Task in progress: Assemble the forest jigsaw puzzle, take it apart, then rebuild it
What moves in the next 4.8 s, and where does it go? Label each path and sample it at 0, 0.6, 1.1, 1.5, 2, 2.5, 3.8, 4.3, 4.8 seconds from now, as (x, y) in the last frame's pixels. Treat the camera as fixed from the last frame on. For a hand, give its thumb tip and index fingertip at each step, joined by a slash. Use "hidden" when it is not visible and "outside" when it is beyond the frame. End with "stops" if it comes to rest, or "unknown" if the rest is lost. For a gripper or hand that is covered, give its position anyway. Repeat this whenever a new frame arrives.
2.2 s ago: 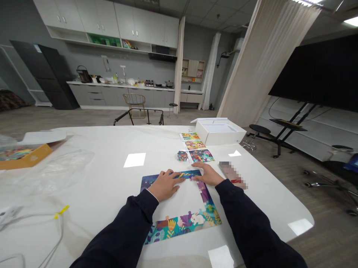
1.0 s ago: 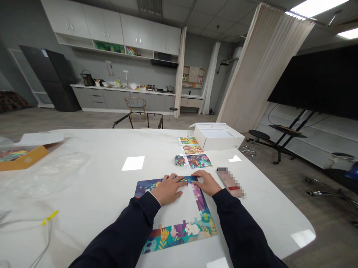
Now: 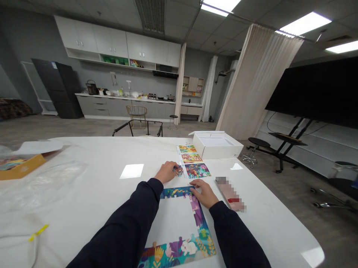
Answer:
dark blue and brown puzzle piece: (178, 169) (162, 171) (142, 211) (143, 209) (145, 206) stops
brown puzzle piece with teal tab: hidden (177, 169) (177, 169) (177, 169) (177, 169) (177, 169) (177, 169) (177, 169) (167, 176)
left hand: (176, 171)/(178, 168) (160, 176)/(161, 172) (141, 214)/(143, 210) (142, 212)/(146, 210) (143, 212)/(148, 208) (141, 213)/(149, 208) (136, 204)/(141, 204) (133, 204)/(137, 204) (133, 204)/(138, 203)
right hand: (192, 188)/(189, 185) (191, 189)/(189, 185) (191, 189)/(189, 184) (191, 189)/(189, 184) (191, 189)/(189, 185) (191, 189)/(189, 185) (189, 185)/(187, 179) (177, 172)/(177, 171) (170, 182)/(169, 173)

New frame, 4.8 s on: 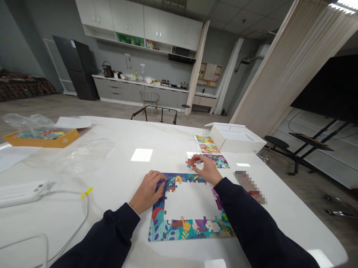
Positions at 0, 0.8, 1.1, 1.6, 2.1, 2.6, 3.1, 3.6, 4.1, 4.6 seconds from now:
brown puzzle piece with teal tab: (191, 162) (181, 189) (180, 191) (174, 196) (173, 196) (171, 196) (178, 194) (179, 192) (181, 188) (181, 188)
left hand: (163, 182)/(166, 183) (178, 199)/(180, 184) (179, 201)/(178, 187) (171, 202)/(173, 195) (171, 204)/(175, 200) (168, 204)/(173, 198) (174, 201)/(176, 192) (177, 200)/(178, 189) (173, 201)/(179, 191) (173, 202)/(180, 191)
right hand: (194, 168)/(193, 160) (186, 197)/(181, 182) (185, 198)/(181, 184) (182, 206)/(179, 188) (181, 213)/(175, 193) (180, 217)/(173, 194) (180, 206)/(179, 190) (183, 201)/(182, 189) (185, 193)/(185, 186) (185, 193)/(185, 186)

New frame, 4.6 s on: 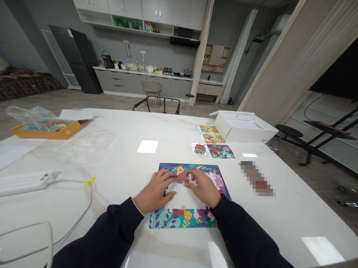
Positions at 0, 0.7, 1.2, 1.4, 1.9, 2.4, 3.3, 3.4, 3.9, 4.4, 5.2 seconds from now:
brown puzzle piece with teal tab: (182, 178) (180, 180) (181, 184) (179, 184) (173, 191) (173, 190) stops
reddish brown puzzle piece: (200, 147) (200, 147) (200, 147) (200, 147) (200, 147) (200, 147) (200, 147) (200, 147) (200, 147) (201, 147) (190, 161)
left hand: (173, 192)/(181, 181) (176, 187)/(178, 176) (175, 190)/(182, 176) (179, 194)/(180, 178) (170, 201)/(171, 189) (169, 195)/(171, 190) (170, 193)/(173, 189) (169, 193)/(173, 189) (167, 182)/(170, 181) (166, 179)/(168, 180) (167, 179)/(169, 175)
right hand: (187, 183)/(186, 176) (182, 188)/(183, 176) (185, 183)/(188, 183) (183, 185)/(189, 184) (181, 194)/(180, 188) (181, 197)/(176, 189) (181, 198)/(177, 193) (181, 198)/(177, 193) (193, 176)/(189, 168) (200, 152)/(199, 146) (194, 164)/(193, 152)

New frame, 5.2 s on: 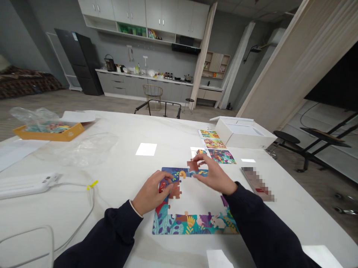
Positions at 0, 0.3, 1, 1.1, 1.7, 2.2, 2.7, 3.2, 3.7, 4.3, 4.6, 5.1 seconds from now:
reddish brown puzzle piece: (193, 166) (183, 189) (182, 188) (182, 188) (183, 186) (183, 196) (187, 187) (187, 187) (189, 189) (185, 192) stops
left hand: (170, 184)/(173, 180) (180, 186)/(176, 180) (179, 186)/(174, 179) (179, 187)/(175, 180) (180, 189)/(177, 179) (180, 204)/(180, 190) (175, 191)/(175, 187) (175, 195)/(177, 194) (173, 196)/(178, 197) (174, 197)/(178, 197) (166, 189)/(176, 188) (169, 193)/(176, 196)
right hand: (197, 169)/(196, 157) (186, 199)/(182, 183) (187, 195)/(184, 182) (188, 194)/(184, 181) (188, 192)/(185, 179) (191, 202)/(187, 193) (193, 192)/(189, 184) (195, 193)/(190, 187) (195, 195)/(191, 189) (193, 197)/(188, 191) stops

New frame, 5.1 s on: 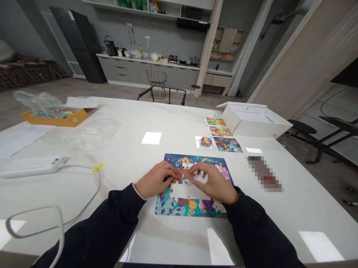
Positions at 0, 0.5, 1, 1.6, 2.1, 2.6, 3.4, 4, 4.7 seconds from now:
reddish brown puzzle piece: (187, 176) (179, 189) (178, 190) stops
orange and teal puzzle piece: (206, 141) (206, 141) (206, 141) (206, 141) (206, 141) (206, 140) (206, 142) (192, 186) (191, 179)
left hand: (172, 178)/(179, 181) (173, 180)/(176, 182) (172, 184)/(175, 185) (176, 196)/(176, 186) (176, 196)/(175, 186) (177, 186)/(178, 184) (176, 179)/(178, 178) (177, 190)/(181, 191) (178, 190)/(181, 190)
right hand: (195, 182)/(189, 176) (184, 196)/(179, 189) (183, 201)/(178, 192) (179, 202)/(178, 198) (179, 206)/(177, 196) (209, 148)/(208, 141) (204, 150)/(206, 143) (193, 194)/(191, 186) (191, 185)/(189, 178)

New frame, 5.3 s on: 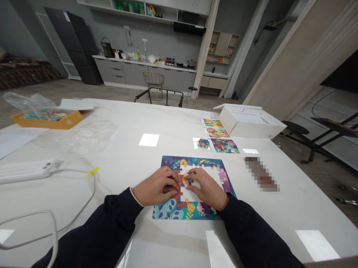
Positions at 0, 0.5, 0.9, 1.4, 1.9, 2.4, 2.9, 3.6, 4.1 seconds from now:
orange and teal puzzle piece: (187, 180) (187, 181) (187, 180) (187, 180) (189, 183) (187, 193) stops
left hand: (176, 192)/(180, 194) (176, 193)/(181, 193) (175, 193)/(180, 193) (175, 193)/(180, 193) (175, 192)/(181, 192) (175, 193)/(181, 192) (177, 197)/(183, 198) (176, 202)/(184, 205) (176, 195)/(182, 196)
right hand: (187, 187)/(183, 181) (186, 186)/(183, 180) (187, 187)/(184, 177) (188, 186)/(186, 179) (191, 189)/(188, 182) (188, 201)/(187, 195) (188, 204)/(185, 196) (190, 196)/(187, 188) (206, 144)/(204, 138)

